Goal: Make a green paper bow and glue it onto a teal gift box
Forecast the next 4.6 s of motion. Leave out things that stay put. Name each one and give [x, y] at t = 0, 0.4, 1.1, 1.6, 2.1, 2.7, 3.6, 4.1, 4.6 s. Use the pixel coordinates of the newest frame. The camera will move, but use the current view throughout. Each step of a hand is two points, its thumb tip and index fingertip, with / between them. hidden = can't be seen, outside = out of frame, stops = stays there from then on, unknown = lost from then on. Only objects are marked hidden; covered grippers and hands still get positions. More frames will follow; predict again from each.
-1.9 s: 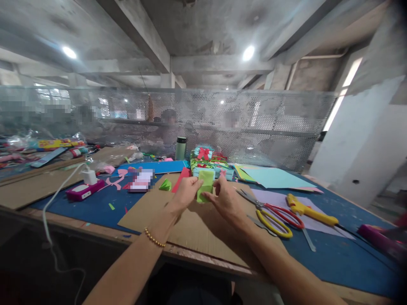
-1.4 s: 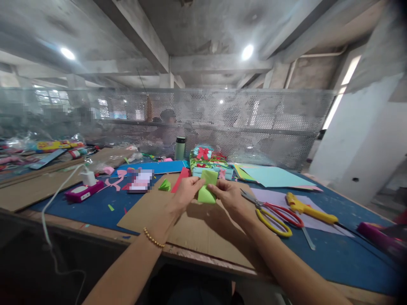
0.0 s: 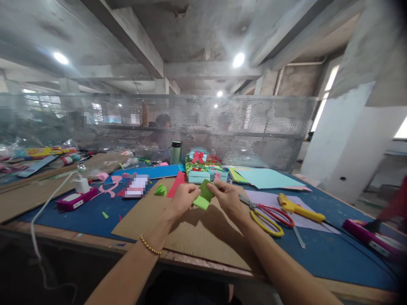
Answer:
left hand: [203, 190]/[201, 197] [200, 189]/[199, 197] [202, 191]/[205, 189] [197, 194]/[203, 192] [199, 187]/[198, 193] [198, 190]/[199, 189] [205, 192]/[202, 201] [203, 192]/[201, 198] [203, 182]/[205, 195]
right hand: [208, 184]/[210, 192] [205, 189]/[204, 193] [207, 186]/[210, 192] [204, 191]/[203, 196] [203, 194]/[202, 201] [209, 194]/[199, 194] [205, 189]/[209, 197] [206, 187]/[207, 196] [208, 185]/[211, 195]

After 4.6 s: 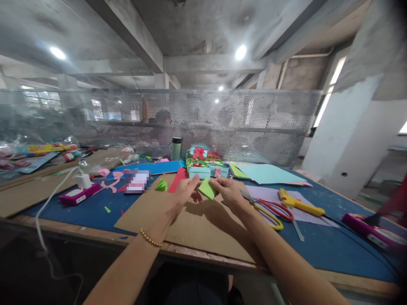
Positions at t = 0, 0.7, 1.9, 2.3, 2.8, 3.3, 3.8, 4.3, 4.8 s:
left hand: [203, 177]/[205, 190] [207, 187]/[209, 186] [205, 189]/[206, 188] [206, 189]/[207, 188] [204, 184]/[205, 184] [203, 184]/[201, 183] [203, 184]/[199, 184] [202, 184]/[197, 184] [202, 180]/[202, 188]
right hand: [209, 180]/[212, 190] [208, 180]/[210, 191] [214, 175]/[215, 179] [213, 177]/[214, 178] [208, 182]/[208, 184] [204, 188]/[205, 191] [205, 184]/[206, 194] [202, 188]/[209, 198] [206, 183]/[209, 193]

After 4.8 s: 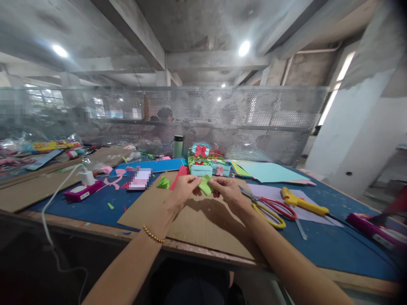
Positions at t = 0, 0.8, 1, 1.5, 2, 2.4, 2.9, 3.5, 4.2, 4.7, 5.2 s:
green folded paper sheet: [205, 186] [206, 184] [208, 188] [210, 187] [210, 189] [208, 185] [208, 185] [196, 196] [197, 198] [201, 201] [208, 211]
red and yellow handled scissors: [269, 208] [269, 208] [269, 208] [269, 208] [269, 208] [269, 208] [260, 209] [277, 271] [249, 281] [249, 277] [245, 277]
left hand: [205, 178]/[203, 186] [205, 183]/[205, 183] [206, 185]/[207, 186] [208, 185]/[208, 184] [208, 184]/[206, 189] [208, 183]/[202, 194] [209, 187]/[205, 193] [196, 200]/[196, 203] [196, 201]/[198, 204] [200, 203]/[201, 206] [208, 215]/[209, 214]
right hand: [208, 180]/[211, 191] [209, 180]/[208, 185] [210, 179]/[210, 184] [212, 177]/[213, 184] [214, 177]/[214, 185] [220, 175]/[218, 185] [263, 210]/[265, 208] [269, 281]/[246, 232] [239, 287]/[217, 249] [239, 280]/[219, 247] [239, 251]/[216, 244]

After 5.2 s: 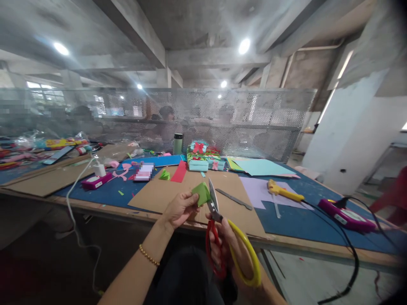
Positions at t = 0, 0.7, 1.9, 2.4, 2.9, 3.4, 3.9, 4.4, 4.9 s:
green folded paper sheet: [201, 194] [206, 200] [208, 162] [207, 171] [208, 175] [207, 172] [198, 158] stops
red and yellow handled scissors: [223, 232] [257, 202] [223, 153] [219, 163] [219, 167] [216, 170] [213, 173] stops
left hand: [200, 196]/[202, 197] [204, 200]/[204, 203] [205, 163]/[205, 169] [207, 169]/[204, 175] [209, 171]/[205, 179] [207, 169]/[205, 176] [199, 157]/[200, 163] stops
right hand: [220, 217]/[206, 217] [240, 196]/[242, 189] [215, 158]/[217, 149] [212, 168]/[213, 159] [214, 173]/[212, 163] unknown

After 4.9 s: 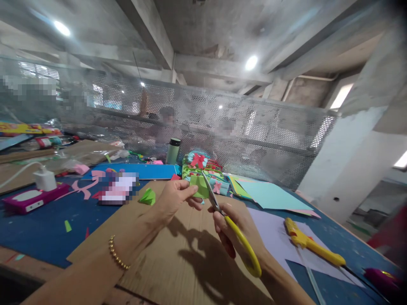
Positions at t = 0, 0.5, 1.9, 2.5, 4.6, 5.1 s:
green folded paper sheet: [200, 186] [200, 186] [199, 190] [198, 192] [200, 203] [200, 207]
red and yellow handled scissors: [226, 223] [227, 223] [232, 224] [231, 225] [270, 246] [270, 246]
left hand: [202, 187]/[202, 193] [201, 186]/[201, 194] [201, 189]/[200, 197] [201, 192]/[197, 199] [202, 203]/[195, 203] [200, 206]/[187, 206]

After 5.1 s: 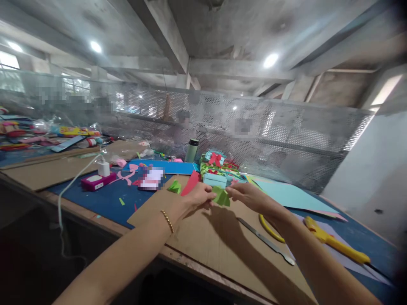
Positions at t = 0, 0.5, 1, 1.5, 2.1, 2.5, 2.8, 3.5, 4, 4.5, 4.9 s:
green folded paper sheet: [222, 197] [228, 194] [227, 198] [226, 195] [225, 197] [225, 197] [230, 196] [219, 199] [223, 196] [226, 194] [199, 168]
small green paper cutout: hidden [216, 198] [212, 211] stops
left hand: [221, 196]/[210, 195] [214, 198]/[216, 194] [227, 210]/[228, 187] [231, 202]/[232, 189] [224, 193]/[221, 186] [225, 192]/[227, 194] [230, 197]/[229, 203] [219, 189]/[223, 192] unknown
right hand: [225, 189]/[231, 202] [227, 192]/[232, 203] [224, 193]/[236, 204] [233, 186]/[233, 202] [230, 188]/[235, 204] [231, 187]/[236, 204] [234, 185]/[235, 203] [224, 199]/[230, 206] [227, 194]/[227, 196] [229, 190]/[228, 194] [217, 198]/[213, 195]

